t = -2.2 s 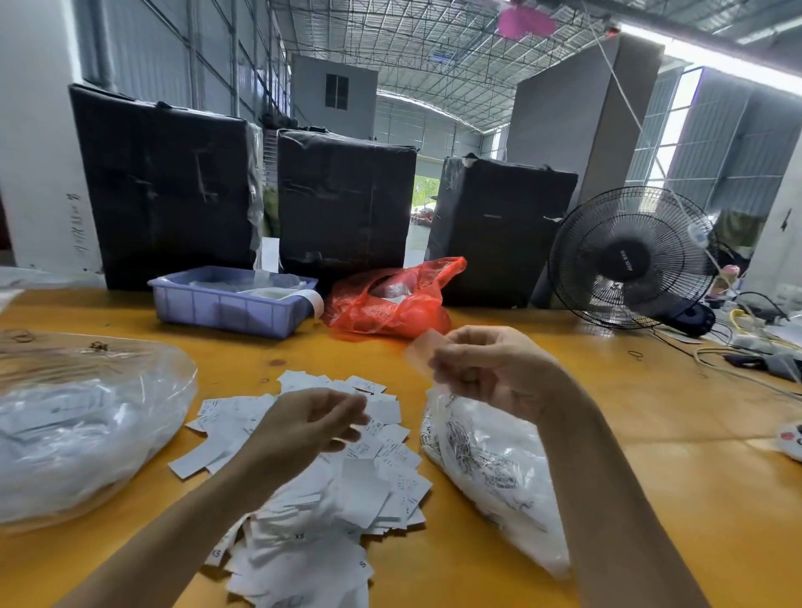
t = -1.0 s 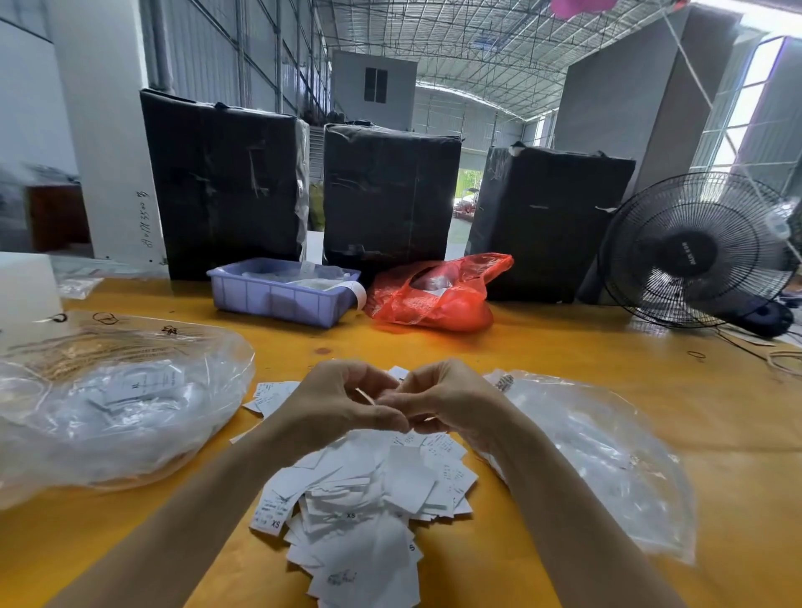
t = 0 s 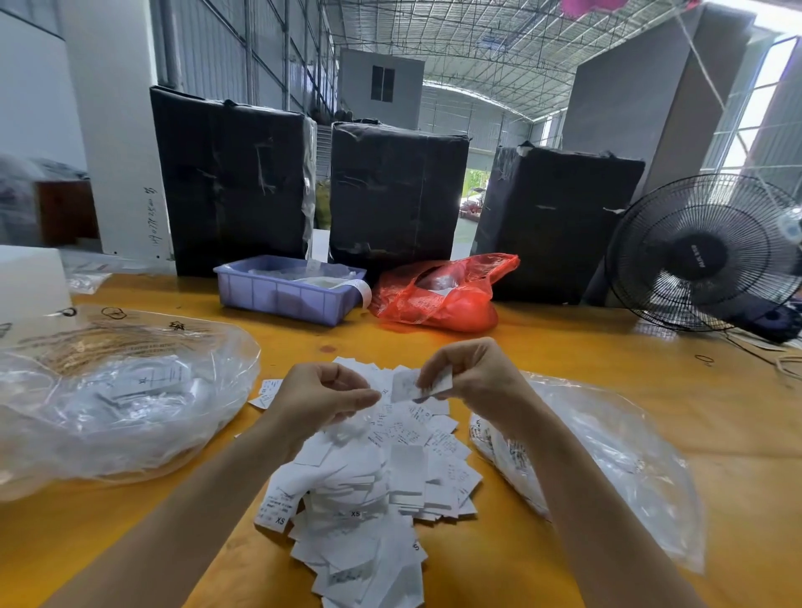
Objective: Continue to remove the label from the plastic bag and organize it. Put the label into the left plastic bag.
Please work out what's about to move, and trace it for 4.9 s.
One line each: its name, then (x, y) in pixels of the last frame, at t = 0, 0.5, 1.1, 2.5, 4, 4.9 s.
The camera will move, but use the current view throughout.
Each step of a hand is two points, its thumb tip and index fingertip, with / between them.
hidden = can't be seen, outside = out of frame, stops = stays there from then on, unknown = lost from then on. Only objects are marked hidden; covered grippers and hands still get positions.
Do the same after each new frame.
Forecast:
small clear plastic sleeve: (375, 404) (378, 390) (386, 396) (387, 396) (368, 405) (348, 392)
white printed label: (420, 384) (417, 360) (415, 365) (415, 359) (368, 406) (347, 392)
left hand: (381, 397)/(369, 392) (384, 380)/(381, 389) (396, 388)/(395, 395) (395, 385)/(394, 389) (377, 361)/(376, 380) (351, 385)/(344, 387)
right hand: (429, 395)/(415, 387) (426, 379)/(417, 351) (398, 361)/(409, 358) (399, 357)/(412, 351) (382, 397)/(375, 369) (450, 375)/(447, 374)

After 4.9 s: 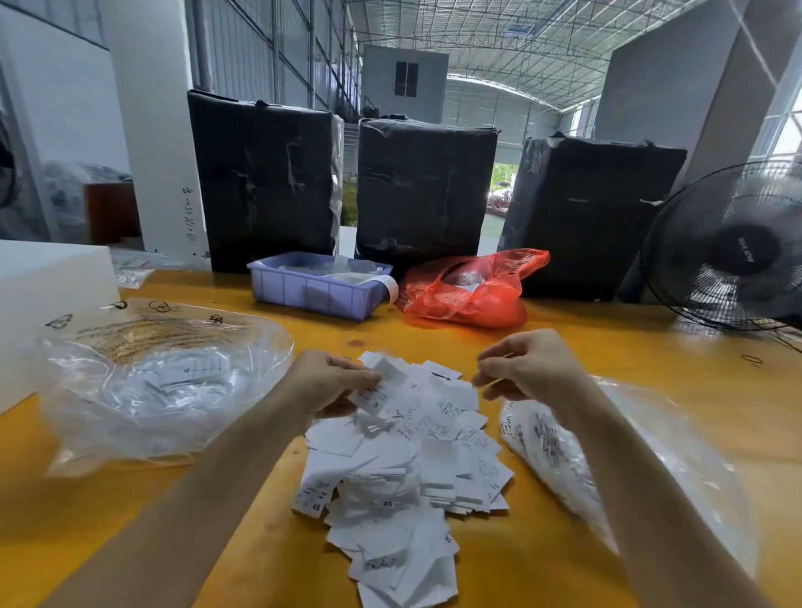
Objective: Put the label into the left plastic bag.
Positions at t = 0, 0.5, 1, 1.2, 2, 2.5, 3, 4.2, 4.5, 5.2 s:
small clear plastic sleeve: hidden hidden hidden (596, 401) (404, 414) (399, 410) (399, 413) (417, 405) (413, 404) (403, 403)
white printed label: (437, 461) (437, 461) (437, 461) (437, 461) (435, 463) (436, 433) (435, 425) (448, 357) (446, 361) (437, 399)
left hand: (382, 378)/(375, 380) (152, 375)/(146, 372) (285, 340)/(271, 324) (350, 351)/(342, 330) (415, 408)/(402, 409) (406, 393)/(402, 409) (404, 396)/(399, 409) (435, 392)/(437, 397) (430, 389)/(432, 398) (420, 391)/(417, 387)
right hand: (481, 370)/(478, 369) (587, 468)/(586, 448) (576, 431)/(583, 441) (586, 399)/(591, 408) (427, 467)/(436, 432) (449, 407)/(447, 413) (451, 420)/(465, 432) (446, 355)/(446, 349) (445, 362)/(444, 354) (433, 411)/(436, 397)

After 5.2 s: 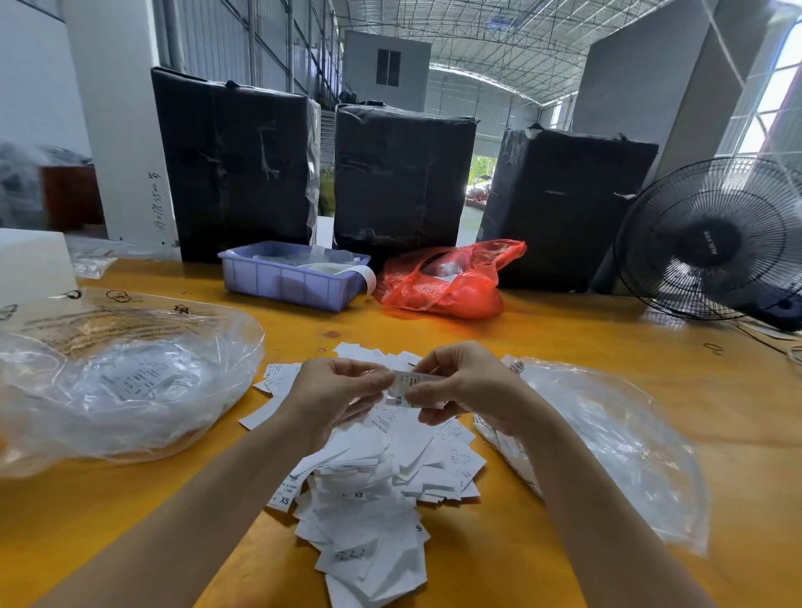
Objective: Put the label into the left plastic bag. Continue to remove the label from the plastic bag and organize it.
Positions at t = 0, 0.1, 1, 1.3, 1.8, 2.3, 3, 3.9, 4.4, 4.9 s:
small clear plastic sleeve: (376, 394) (380, 394) (391, 382) (387, 383) (376, 396) (371, 393) (288, 337) hidden hidden hidden
white printed label: (410, 389) (407, 393) (406, 382) (392, 383) (376, 396) (371, 393) (287, 337) hidden hidden hidden
left hand: (394, 381)/(390, 378) (395, 386)/(388, 377) (409, 406)/(401, 370) (411, 401)/(401, 375) (386, 362)/(389, 369) (381, 350)/(383, 356) (291, 330)/(285, 344) (250, 330)/(223, 298) (319, 333)/(300, 300) (411, 341)/(400, 338)
right hand: (406, 402)/(409, 387) (404, 405)/(407, 390) (411, 399)/(414, 379) (401, 375)/(403, 372) (390, 383)/(393, 367) (383, 380)/(385, 369) (462, 356)/(464, 367) (539, 429)/(560, 427) (578, 421)/(576, 426) (514, 332)/(498, 337)

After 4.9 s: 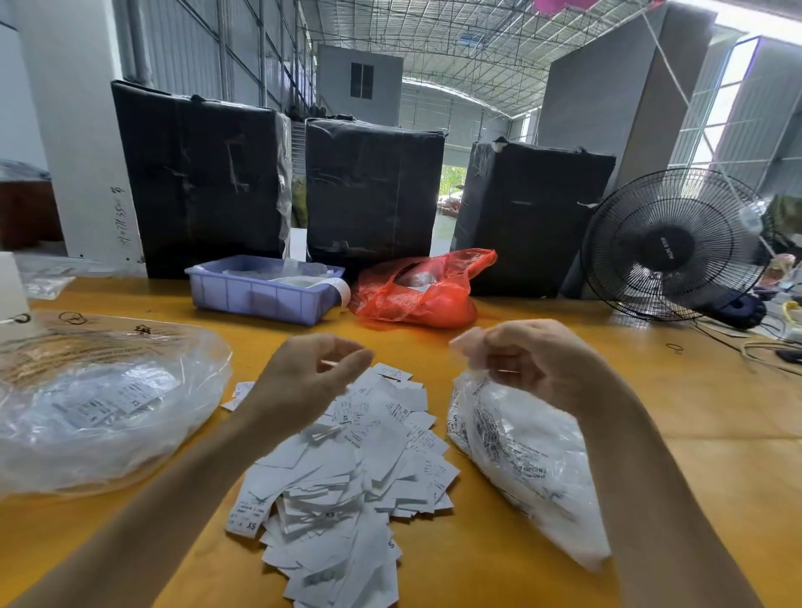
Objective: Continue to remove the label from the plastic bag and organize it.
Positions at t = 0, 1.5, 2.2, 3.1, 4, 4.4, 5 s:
small clear plastic sleeve: (469, 346) (338, 387) (336, 405) (324, 388) (335, 406) (339, 397) (337, 399)
left hand: (378, 355)/(368, 352) (347, 373)/(341, 378) (343, 380)/(351, 393) (339, 370)/(333, 363) (341, 406)/(339, 399) (343, 382)/(343, 389) (340, 377)/(341, 388)
right hand: (481, 342)/(465, 348) (401, 404)/(393, 403) (391, 420)/(396, 426) (328, 403)/(336, 412) (379, 489)/(369, 453) (371, 468)/(370, 442) (383, 467)/(362, 443)

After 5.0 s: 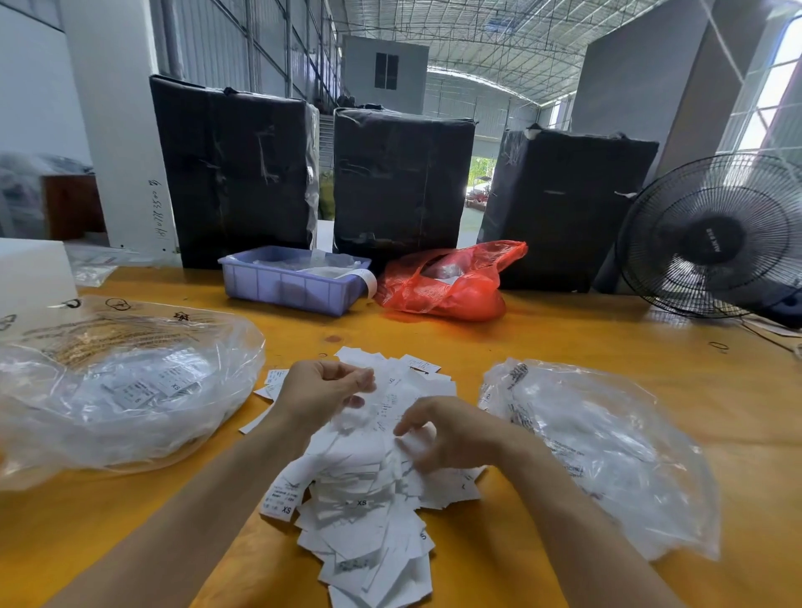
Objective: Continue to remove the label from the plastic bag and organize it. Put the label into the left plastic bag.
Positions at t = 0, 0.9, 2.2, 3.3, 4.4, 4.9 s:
small clear plastic sleeve: (368, 389) (367, 382) (385, 373) (395, 389) stops
white printed label: (416, 441) (417, 385) (412, 411) (426, 343) stops
left hand: (371, 367)/(372, 377) (372, 365)/(372, 375) (389, 362)/(389, 368) (406, 377)/(403, 383) (392, 368)/(396, 374) (398, 374)/(403, 381)
right hand: (413, 458)/(392, 433) (428, 389)/(433, 392) (407, 415)/(407, 412) (401, 360)/(411, 347) (400, 364)/(404, 358) (405, 357)/(409, 351)

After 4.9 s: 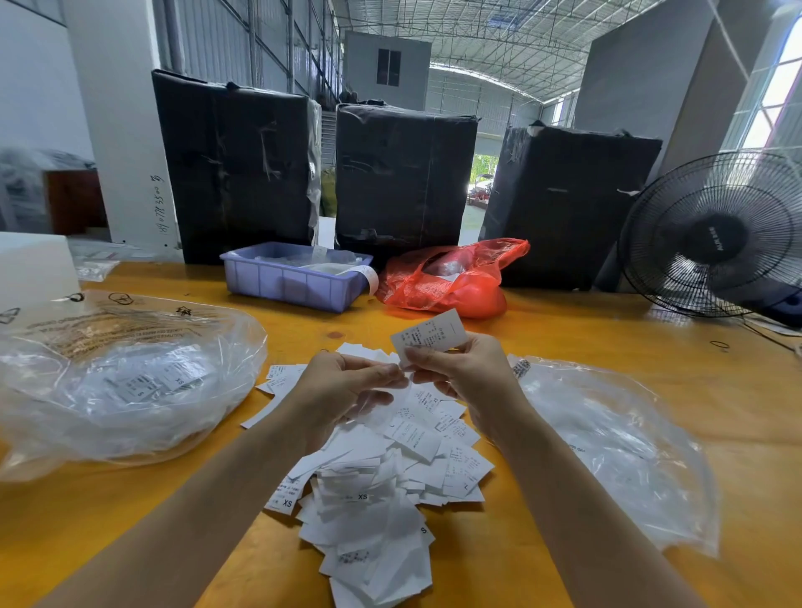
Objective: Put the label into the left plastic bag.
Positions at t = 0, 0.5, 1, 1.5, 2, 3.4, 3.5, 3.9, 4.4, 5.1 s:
small clear plastic sleeve: (393, 382) (388, 378) (395, 381) (395, 384) (392, 385) (397, 382) (397, 369) (372, 383) (373, 388) (200, 340)
white printed label: (429, 337) (424, 351) (431, 338) (427, 339) (427, 336) (413, 368) (403, 361) (372, 383) (373, 388) (200, 340)
left hand: (399, 369)/(404, 377) (393, 362)/(398, 368) (401, 364)/(404, 372) (400, 366)/(408, 374) (401, 367)/(404, 378) (399, 369)/(404, 377) (395, 361)/(398, 371) (381, 344)/(383, 363) (386, 345)/(398, 363) (169, 344)/(175, 355)
right hand: (406, 353)/(411, 347) (399, 372)/(404, 365) (412, 350)/(416, 347) (407, 353)/(412, 342) (409, 349)/(413, 340) (400, 361)/(403, 383) (414, 348)/(415, 352) (390, 370)/(398, 370) (393, 372)/(403, 371) (587, 432)/(587, 419)

